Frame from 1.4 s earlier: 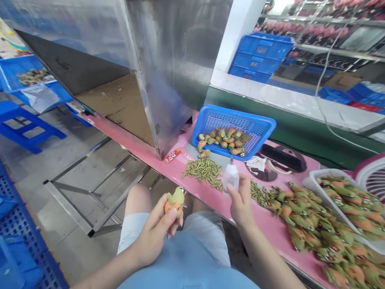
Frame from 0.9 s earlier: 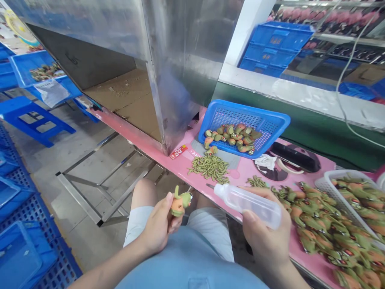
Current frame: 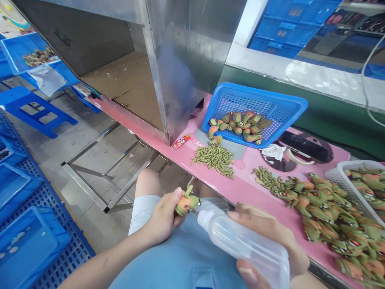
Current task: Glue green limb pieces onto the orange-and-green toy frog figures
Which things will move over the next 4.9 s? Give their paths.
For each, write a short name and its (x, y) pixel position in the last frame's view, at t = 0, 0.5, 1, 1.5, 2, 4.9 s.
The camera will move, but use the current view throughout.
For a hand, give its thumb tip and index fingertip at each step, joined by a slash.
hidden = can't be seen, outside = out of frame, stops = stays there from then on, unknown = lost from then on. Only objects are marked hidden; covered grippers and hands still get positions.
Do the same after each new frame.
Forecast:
translucent glue bottle: (245, 244) (244, 244) (246, 243) (248, 241) (244, 239) (250, 147)
right hand: (248, 261)/(239, 217) (247, 258)/(237, 219) (247, 257)/(239, 220) (249, 253)/(244, 223) (241, 246)/(235, 218) (281, 184)/(285, 175)

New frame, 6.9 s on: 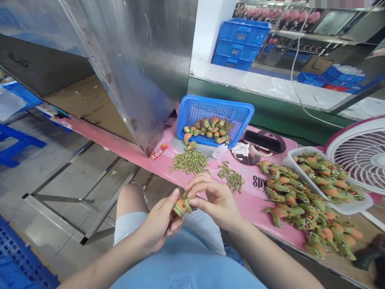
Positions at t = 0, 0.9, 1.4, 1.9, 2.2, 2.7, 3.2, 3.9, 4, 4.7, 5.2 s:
orange-and-green toy figure: (182, 206) (184, 214) (184, 215) (183, 215) (177, 206) (183, 204) (181, 210) (181, 213) (182, 213) (210, 196) (298, 190)
small green limb piece: (188, 203) (182, 208) (181, 209) (181, 208) (176, 200) hidden hidden hidden hidden hidden hidden
left hand: (184, 188)/(184, 214) (185, 188)/(182, 224) (186, 186)/(180, 223) (185, 188)/(179, 221) (177, 189)/(175, 220) (174, 203)/(182, 191) (175, 207)/(182, 196) (175, 213)/(182, 199) (175, 215)/(183, 200) (190, 205)/(190, 183) (173, 201)/(172, 183)
right hand: (190, 201)/(188, 200) (187, 205)/(185, 207) (183, 208)/(184, 209) (182, 207)/(183, 210) (192, 206)/(190, 190) (186, 218)/(189, 205) (185, 224)/(184, 210) (187, 228)/(187, 220) (186, 230)/(186, 218) (222, 207)/(218, 197) (292, 189)/(294, 186)

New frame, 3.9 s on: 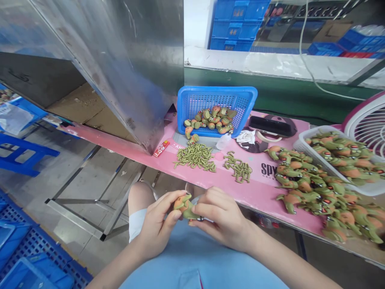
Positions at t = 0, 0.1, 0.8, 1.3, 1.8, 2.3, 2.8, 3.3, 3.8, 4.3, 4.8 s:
orange-and-green toy figure: (185, 207) (186, 207) (214, 188) (311, 174) hidden hidden hidden hidden hidden hidden hidden
translucent glue bottle: (223, 142) (223, 142) (223, 142) (223, 142) (223, 142) (224, 141) (238, 145) (179, 210) (178, 203) (175, 208) (175, 208)
red lighter: hidden hidden hidden hidden hidden hidden hidden (155, 160) (166, 205) stops
left hand: (180, 208)/(187, 194) (180, 209)/(187, 194) (194, 198)/(194, 177) (178, 196)/(177, 179) (182, 155)/(180, 145) (188, 133)/(183, 133) (169, 142)/(167, 138) (156, 166)/(156, 163) (169, 203)/(171, 204) stops
right hand: (192, 221)/(192, 213) (191, 223)/(190, 212) (227, 198)/(224, 189) (304, 173)/(306, 170) (221, 147)/(228, 139) (220, 145)/(224, 140) (230, 150)/(231, 150) (180, 217)/(179, 211) (175, 206)/(177, 206) (174, 212)/(177, 211) (174, 212)/(178, 212)

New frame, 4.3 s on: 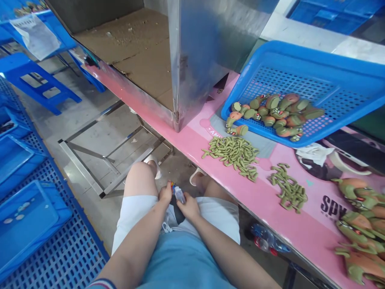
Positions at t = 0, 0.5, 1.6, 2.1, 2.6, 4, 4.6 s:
red lighter: (171, 187) (172, 187) (172, 186) (172, 188) (173, 186) (170, 187) (161, 173)
left hand: (173, 183)/(174, 189) (174, 184)/(173, 189) (174, 183)/(173, 190) (174, 183)/(173, 189) (174, 184)/(173, 189) (172, 183)/(172, 188) (164, 175)/(166, 170)

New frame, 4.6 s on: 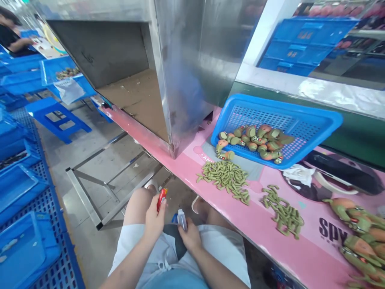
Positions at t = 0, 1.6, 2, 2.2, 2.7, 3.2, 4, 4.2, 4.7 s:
translucent glue bottle: (182, 221) hidden hidden hidden (219, 242) outside outside outside outside
orange-and-green toy figure: (226, 155) (231, 146) (212, 178) (198, 202) (163, 262) (170, 266) stops
left hand: (164, 200)/(166, 196) (230, 160)/(233, 153) unknown

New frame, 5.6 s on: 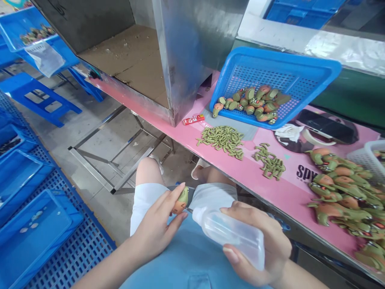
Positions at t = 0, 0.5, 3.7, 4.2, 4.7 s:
translucent glue bottle: (230, 234) (230, 233) (275, 125) stops
orange-and-green toy figure: (180, 201) (179, 200) (172, 204) (187, 211) (190, 215)
small green limb piece: hidden hidden (240, 149) (196, 219) (194, 221)
left hand: (180, 209)/(187, 184) (179, 207)/(187, 182) (181, 203)/(177, 187) (184, 218)/(198, 194) (183, 218)/(197, 199)
right hand: (229, 241)/(225, 217) (229, 239)/(223, 217) (244, 152)/(242, 154) (205, 222)/(198, 221) (201, 224)/(194, 227)

